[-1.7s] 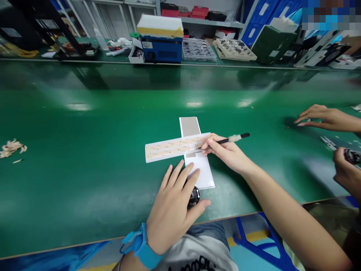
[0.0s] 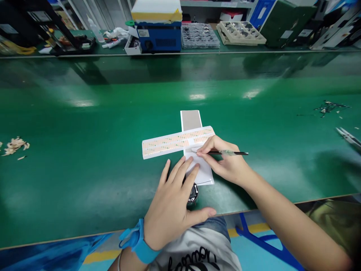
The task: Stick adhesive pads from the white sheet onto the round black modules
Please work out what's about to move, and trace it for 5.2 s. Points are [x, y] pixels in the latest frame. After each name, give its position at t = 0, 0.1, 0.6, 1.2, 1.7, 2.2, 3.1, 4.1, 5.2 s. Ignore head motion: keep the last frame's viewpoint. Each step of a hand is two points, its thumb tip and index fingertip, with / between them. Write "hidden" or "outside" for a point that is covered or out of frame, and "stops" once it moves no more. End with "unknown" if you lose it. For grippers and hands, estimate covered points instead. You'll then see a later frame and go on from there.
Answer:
black tweezers with taped handle: [221, 153] [227, 145] [221, 137] [232, 150] [230, 147] [234, 156] [250, 204] [244, 212] [247, 229]
left hand: [216, 212]/[200, 167] [215, 210]/[200, 167] [205, 188]/[198, 161] [204, 180]/[199, 161] [201, 178]/[200, 159] [199, 176]/[199, 158] [193, 198]/[199, 197] [187, 195]/[194, 196] [190, 202]/[196, 193]
right hand: [199, 154]/[204, 156] [201, 150]/[209, 150] [202, 146]/[212, 142] [207, 156]/[216, 154] [207, 152]/[217, 149] [209, 158]/[213, 158] [224, 195]/[226, 195] [213, 200]/[220, 199] [213, 206]/[221, 204]

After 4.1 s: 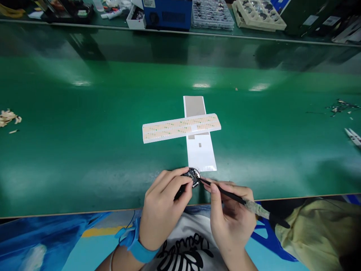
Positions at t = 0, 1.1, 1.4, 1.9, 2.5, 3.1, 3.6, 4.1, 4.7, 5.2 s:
black tweezers with taped handle: [244, 202] [245, 217] [244, 215] [266, 136] [216, 107] [230, 105] [239, 181] [233, 181] stops
small beige adhesive pad: hidden hidden hidden hidden [190, 127] [197, 125] [189, 179] stops
left hand: [187, 182]/[193, 183] [189, 189]/[195, 180] [190, 187]/[198, 176] [179, 172]/[181, 149] [174, 162]/[173, 141] [177, 170]/[177, 144] [191, 185]/[187, 162] [186, 186]/[188, 177] [186, 187]/[190, 180] [186, 186]/[184, 180]
right hand: [212, 188]/[220, 188] [212, 194]/[221, 192] [212, 192]/[219, 191] [222, 139]/[231, 136] [201, 113]/[210, 111] [214, 111]/[222, 109] [211, 178]/[218, 177] [206, 180]/[212, 177] stops

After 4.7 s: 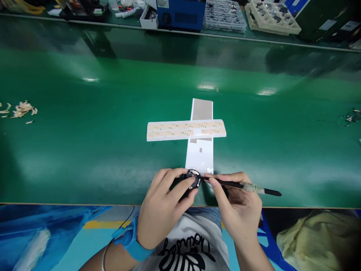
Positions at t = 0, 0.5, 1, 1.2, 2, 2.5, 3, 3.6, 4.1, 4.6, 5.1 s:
black tweezers with taped handle: [239, 185] [239, 185] [265, 179] [267, 180] [226, 169] stops
round black module: [192, 179] [192, 179] [185, 75] [180, 76] [163, 47] stops
left hand: [191, 187]/[195, 181] [190, 187]/[189, 181] [187, 88]/[177, 75] [185, 78]/[180, 71] [197, 177]/[191, 186] [194, 188]/[195, 192] [194, 186]/[197, 189] [194, 188]/[195, 192] [195, 188]/[192, 193] [195, 187]/[197, 192] [195, 186]/[197, 191]
right hand: [211, 182]/[217, 179] [212, 182]/[218, 179] [236, 172]/[243, 173] [238, 169]/[245, 171] [215, 164]/[212, 167] [210, 167]/[208, 170] stops

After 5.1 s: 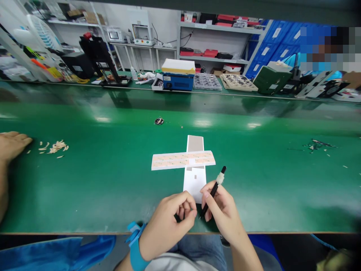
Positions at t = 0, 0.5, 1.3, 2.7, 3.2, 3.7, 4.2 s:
black tweezers with taped handle: [213, 192] [213, 192] [213, 192] [213, 192] [213, 190] [212, 192] [197, 160]
left hand: [192, 211]/[194, 215] [191, 211]/[194, 215] [191, 212]/[194, 216] [193, 209]/[197, 209] [196, 213]/[191, 223] [212, 267]/[204, 266] [221, 252]/[214, 241]
right hand: [203, 190]/[202, 194] [203, 191]/[203, 196] [203, 191]/[203, 197] [199, 194]/[200, 197] [199, 193]/[200, 200] [199, 193]/[199, 201] [188, 159]/[188, 170]

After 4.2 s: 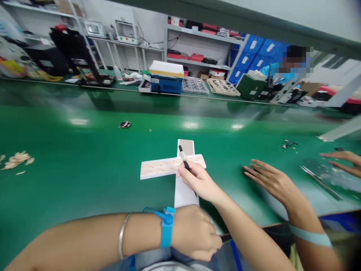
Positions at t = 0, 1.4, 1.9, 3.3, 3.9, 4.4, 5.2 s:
black tweezers with taped handle: [187, 166] [195, 196] [218, 166] [238, 204] [233, 226] stops
small gray adhesive pad: [186, 182] [186, 182] [186, 182] [200, 197] [194, 209] hidden hidden
left hand: [212, 254]/[206, 245] [184, 192]/[188, 178] [180, 192]/[188, 188] [190, 217]/[197, 213] [185, 213]/[191, 216] stops
right hand: [178, 166]/[179, 176] [184, 223]/[199, 210] [210, 164]/[209, 169] [217, 200]/[223, 198] [205, 219]/[212, 214] stops

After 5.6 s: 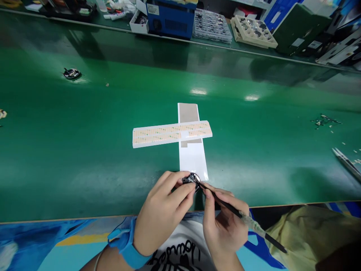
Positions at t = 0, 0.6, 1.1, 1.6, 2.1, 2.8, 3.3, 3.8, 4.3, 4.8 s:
black tweezers with taped handle: [243, 217] [248, 213] [246, 208] [250, 212] [217, 114] [212, 113] [248, 140] [238, 183] [237, 184] [239, 186]
small beige adhesive pad: hidden hidden hidden hidden hidden [190, 132] [203, 154] [192, 181] hidden hidden
left hand: [189, 189]/[197, 187] [191, 192]/[196, 182] [193, 192]/[197, 183] [193, 191]/[200, 178] [172, 170]/[172, 147] [172, 169]/[173, 147] [183, 185]/[185, 154] [192, 188]/[194, 175] [193, 189]/[196, 185] [192, 189]/[195, 180]
right hand: [207, 196]/[216, 196] [210, 195]/[222, 193] [209, 191]/[220, 188] [213, 192]/[225, 193] [196, 126]/[206, 120] [195, 122]/[204, 118] [221, 142]/[232, 139] [210, 179]/[217, 177] stops

